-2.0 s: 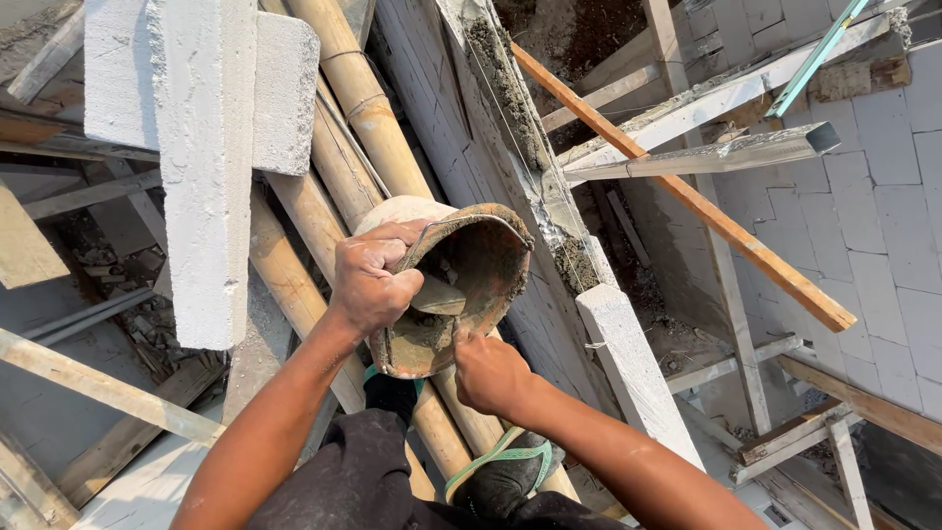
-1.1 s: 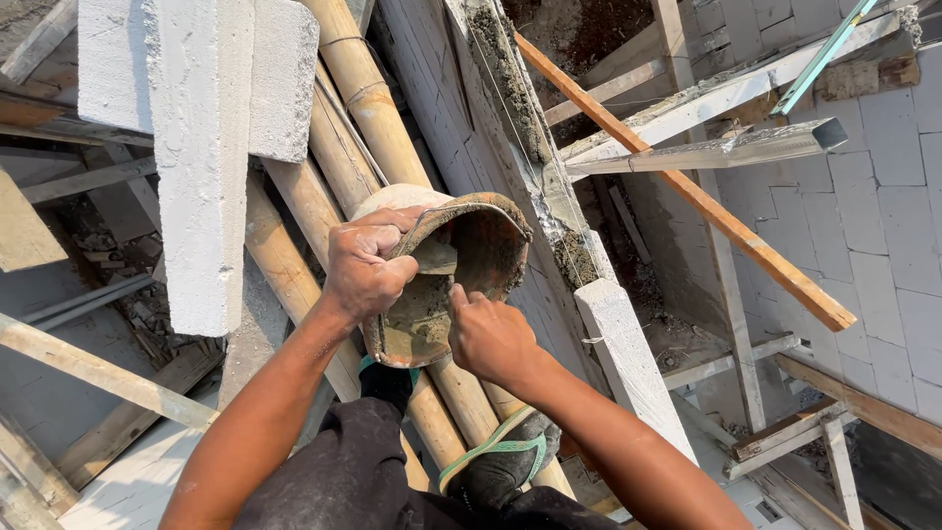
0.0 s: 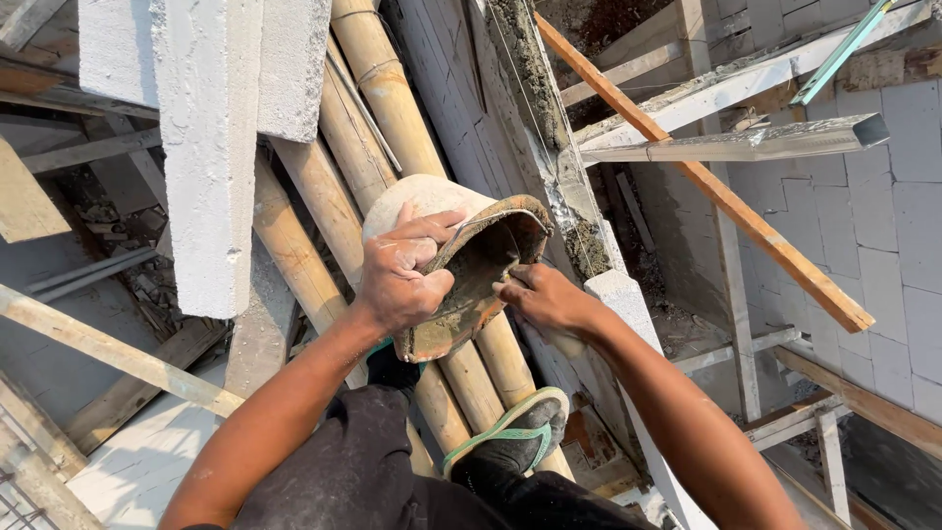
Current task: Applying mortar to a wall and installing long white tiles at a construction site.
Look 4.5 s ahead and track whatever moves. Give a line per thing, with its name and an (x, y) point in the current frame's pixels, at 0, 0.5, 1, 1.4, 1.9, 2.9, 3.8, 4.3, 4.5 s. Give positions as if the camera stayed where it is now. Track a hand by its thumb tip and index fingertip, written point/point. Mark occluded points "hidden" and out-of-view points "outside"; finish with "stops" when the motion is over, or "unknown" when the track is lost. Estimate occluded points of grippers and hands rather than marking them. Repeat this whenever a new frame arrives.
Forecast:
mortar bucket: (456, 265) (458, 265) (381, 227) (380, 222) (364, 246) (360, 251) (381, 241) (550, 193) (530, 175)
trowel with wooden handle: (509, 274) (456, 321) (616, 267) (614, 197) (611, 202) (638, 287) (581, 251) (556, 205) (530, 217)
left hand: (434, 276)/(419, 281) (413, 255)/(395, 259) (301, 245)/(307, 233) (298, 248)/(300, 228) (280, 261)/(278, 235) (279, 276)/(275, 254) (298, 333)/(302, 296) (558, 182)/(526, 198) (554, 192)/(540, 199)
right hand: (488, 305)/(509, 298) (464, 359)/(457, 346) (633, 336)/(610, 315) (605, 227)/(610, 226) (625, 210)/(618, 217) (669, 295)/(663, 313) (562, 282)/(572, 281) (558, 263)/(558, 234) (539, 259)/(541, 242)

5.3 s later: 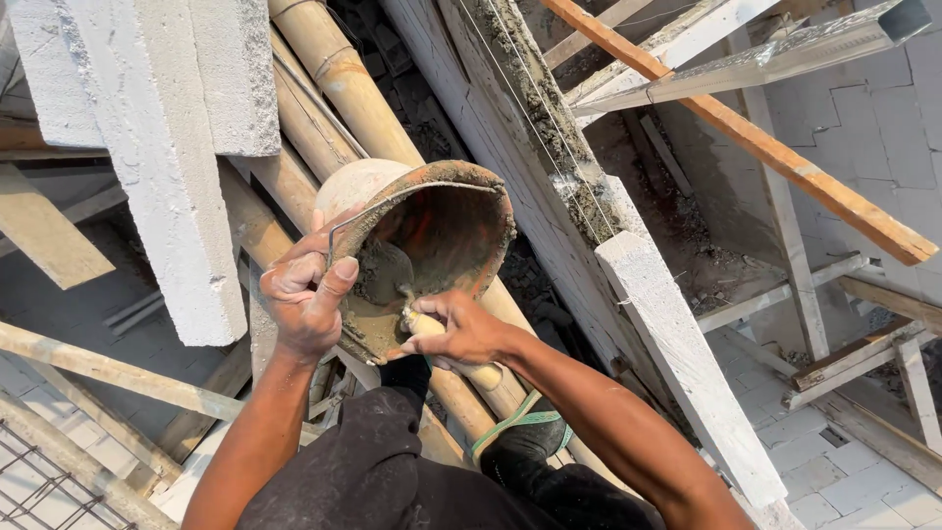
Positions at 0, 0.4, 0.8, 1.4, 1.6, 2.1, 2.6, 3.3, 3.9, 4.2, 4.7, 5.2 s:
mortar bucket: (412, 250) (386, 210) (407, 191) (431, 189) (454, 204) (440, 221) (441, 223) (417, 226) (369, 256) (298, 312) (346, 336) (363, 346)
trowel with wooden handle: (406, 302) (563, 274) (661, 254) (618, 321) (633, 292) (643, 221) (645, 259) (633, 287) (584, 299) (613, 180) (612, 108) (603, 83)
left hand: (354, 264)/(325, 304) (293, 196)/(299, 230) (304, 186)/(308, 209) (316, 181)/(337, 175) (351, 190)/(361, 186) (334, 218)/(346, 200) (337, 222)/(345, 201) (314, 211)/(325, 197) (260, 255)/(268, 247) (188, 333)/(199, 324) (241, 366)/(243, 362) unknown
right hand: (410, 348)/(409, 333) (574, 363)/(553, 338) (639, 300)/(644, 311) (603, 349)/(601, 368) (612, 305)/(605, 316) (618, 228)/(611, 246) (621, 275)/(612, 289) (603, 299)/(604, 313) (567, 330)/(580, 339) (618, 217)/(634, 211) (646, 128)/(656, 118) (653, 85)/(657, 78)

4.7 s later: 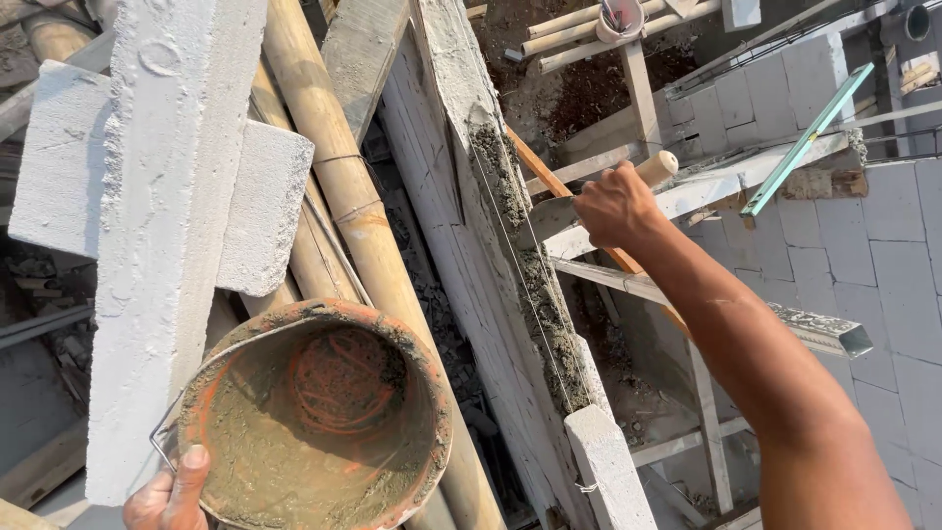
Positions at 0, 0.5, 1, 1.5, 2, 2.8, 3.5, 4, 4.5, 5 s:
mortar bucket: (315, 415) (330, 424) (341, 431) (304, 454) outside outside hidden hidden hidden hidden
trowel with wooden handle: (577, 209) (570, 189) (581, 175) (599, 202) (518, 377) (329, 360) (290, 343) stops
long white block: (169, 221) (169, 221) (169, 221) (169, 221) (169, 221) (169, 221) (216, 222) (489, 177) (542, 174) (485, 202)
right hand: (606, 226)/(613, 218) (611, 192)/(614, 187) (626, 182)/(628, 174) (618, 218)/(643, 221) (548, 420)/(559, 414) (362, 400)/(362, 369) (427, 352)/(448, 310) (561, 284)/(595, 201) (563, 293)/(600, 245) (519, 307)/(550, 265)

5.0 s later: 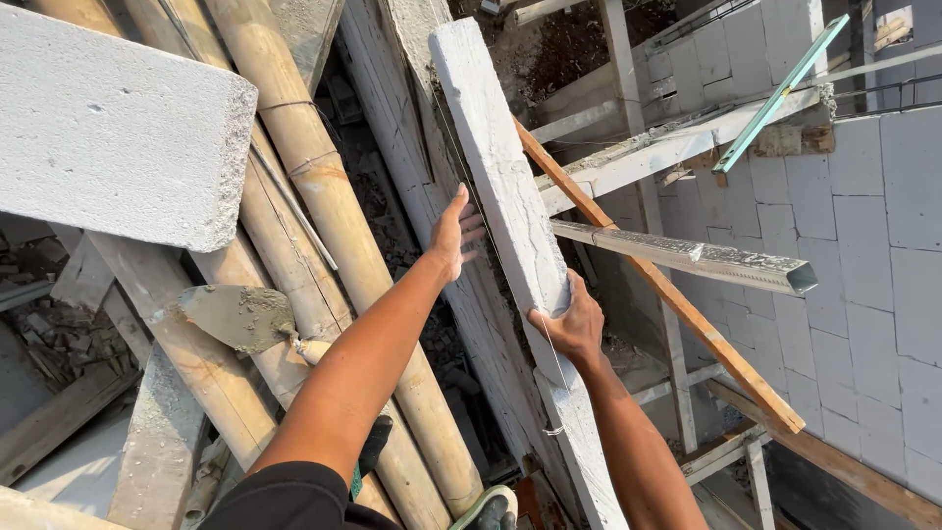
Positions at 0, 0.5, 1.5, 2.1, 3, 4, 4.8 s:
long white block: (505, 199) (496, 191) (503, 197) (491, 209) (480, 200) stops
left hand: (463, 189)/(471, 207) (508, 206)/(487, 205) (500, 195)/(480, 190) (484, 194)/(466, 184) (482, 219)/(448, 193) stops
right hand: (532, 312)/(566, 269) (520, 309)/(563, 266) (548, 276)/(544, 267) (529, 269)/(527, 258) (532, 302)/(533, 294) stops

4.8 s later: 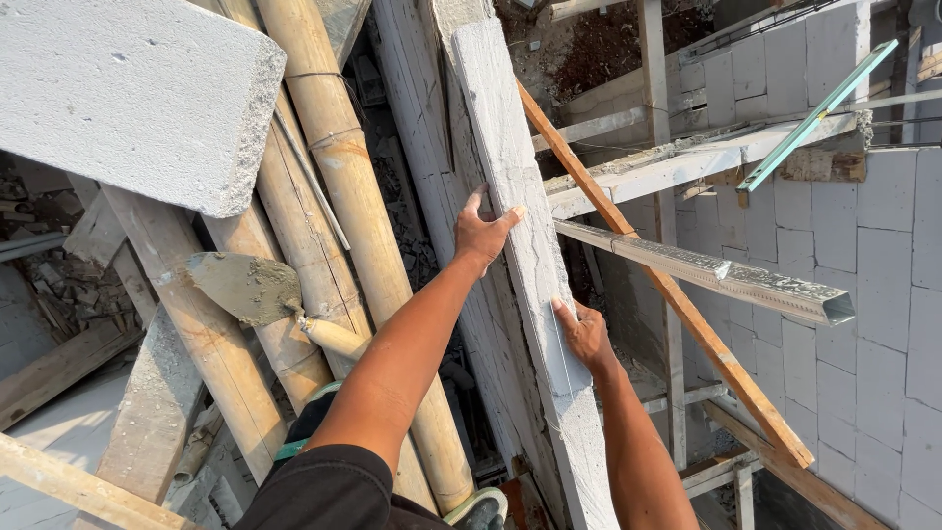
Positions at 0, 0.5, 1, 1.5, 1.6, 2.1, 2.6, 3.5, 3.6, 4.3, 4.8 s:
right hand: (554, 301)/(554, 298) (549, 300)/(549, 298) (547, 295)/(545, 294) (544, 295)/(539, 293) (545, 291)/(539, 291) (541, 285)/(537, 283) (538, 287)/(537, 286) (561, 258)/(570, 241) (571, 250)/(578, 234) (554, 221)/(563, 208) (543, 302)/(553, 299)

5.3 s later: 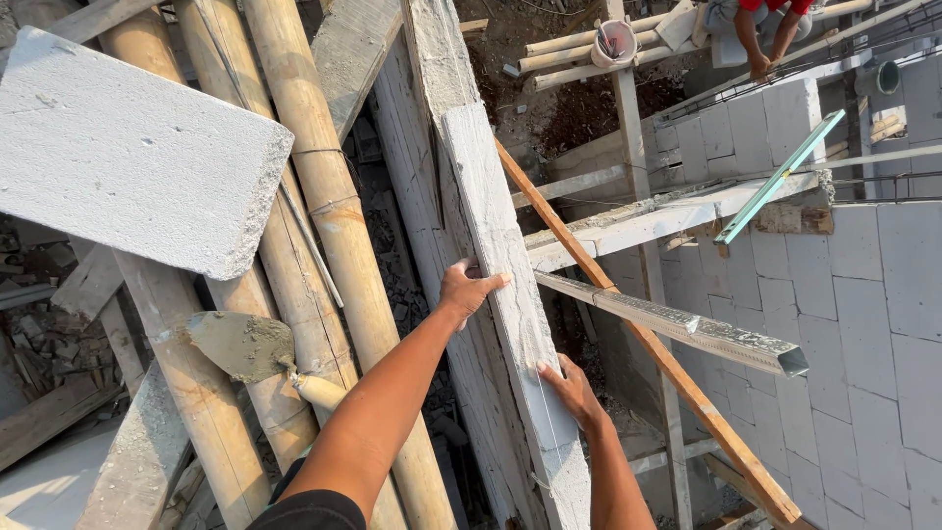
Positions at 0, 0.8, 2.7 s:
long white block: (508, 272) (553, 238) (156, 263)
left hand: (506, 281)/(485, 263) (436, 234)/(420, 233) outside
right hand: (540, 364)/(542, 360) (575, 366)/(564, 341) (297, 335)/(296, 308)

